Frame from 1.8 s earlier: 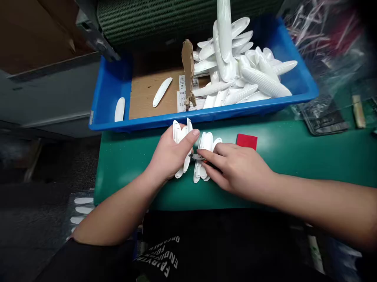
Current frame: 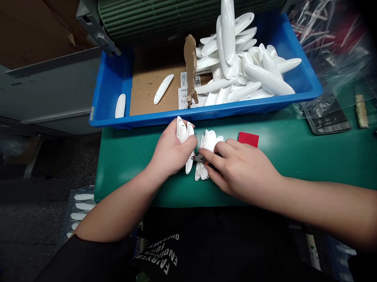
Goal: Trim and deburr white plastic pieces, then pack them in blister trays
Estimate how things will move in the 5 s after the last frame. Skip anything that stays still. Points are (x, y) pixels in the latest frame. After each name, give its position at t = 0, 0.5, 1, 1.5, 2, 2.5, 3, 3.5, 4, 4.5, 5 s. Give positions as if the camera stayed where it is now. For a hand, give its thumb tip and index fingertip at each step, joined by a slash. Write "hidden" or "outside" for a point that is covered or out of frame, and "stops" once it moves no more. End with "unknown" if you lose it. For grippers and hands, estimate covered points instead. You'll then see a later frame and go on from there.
small metal cutters: (200, 159) (201, 156) (215, 140) (211, 144) (195, 160) (197, 158) (194, 164) (193, 160) (192, 163) (193, 163) (199, 156)
handful of white plastic pieces: (186, 143) (185, 143) (191, 143) (182, 148) (182, 147) (180, 147) (176, 146) (177, 149) (179, 150) (178, 150) (186, 140)
left hand: (194, 137)/(193, 129) (195, 134)/(193, 128) (212, 131)/(207, 133) (191, 125)/(197, 129) (196, 124)/(188, 131) (191, 126)/(187, 130) (186, 119)/(182, 126) (173, 118)/(181, 129) (175, 113)/(181, 129) (174, 114)/(181, 130) (192, 123)/(191, 133)
right hand: (208, 165)/(202, 152) (209, 163)/(201, 151) (217, 149)/(208, 134) (214, 153)/(204, 139) (205, 167)/(196, 154) (205, 165)/(196, 152) (204, 172)/(194, 158) (202, 168)/(193, 153) (200, 169)/(192, 154) (199, 169)/(192, 156) (207, 162)/(200, 149)

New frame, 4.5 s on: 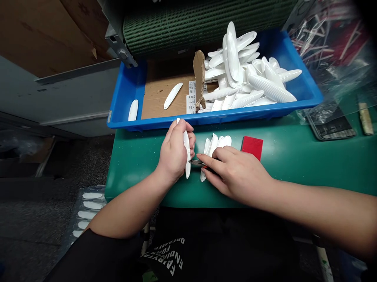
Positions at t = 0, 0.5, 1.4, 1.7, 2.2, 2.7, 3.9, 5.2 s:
small metal cutters: (199, 163) (206, 156) (220, 141) (225, 139) (222, 140) (213, 150) (208, 154) (205, 159)
handful of white plastic pieces: (187, 150) (194, 141) (194, 141) (199, 143) (193, 146) (196, 139) (198, 142) (197, 153)
left hand: (184, 118)/(190, 132) (200, 125)/(199, 134) (199, 125)/(195, 130) (211, 142)/(208, 132) (199, 145)/(203, 135) (203, 131)/(198, 128) (207, 129)/(202, 139) (201, 120)/(203, 147)
right hand: (205, 169)/(199, 157) (213, 162)/(207, 150) (221, 150)/(213, 136) (223, 147)/(215, 133) (221, 148)/(214, 135) (217, 159)/(209, 147) (215, 161)/(209, 147) (212, 164)/(207, 151)

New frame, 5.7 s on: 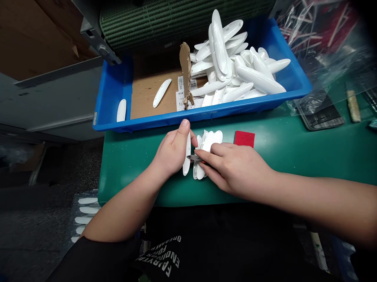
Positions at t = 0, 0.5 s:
small metal cutters: (195, 158) (223, 127)
left hand: (190, 119)/(197, 147) (194, 127)/(192, 144)
right hand: (203, 165)/(197, 153) (219, 135)/(211, 120)

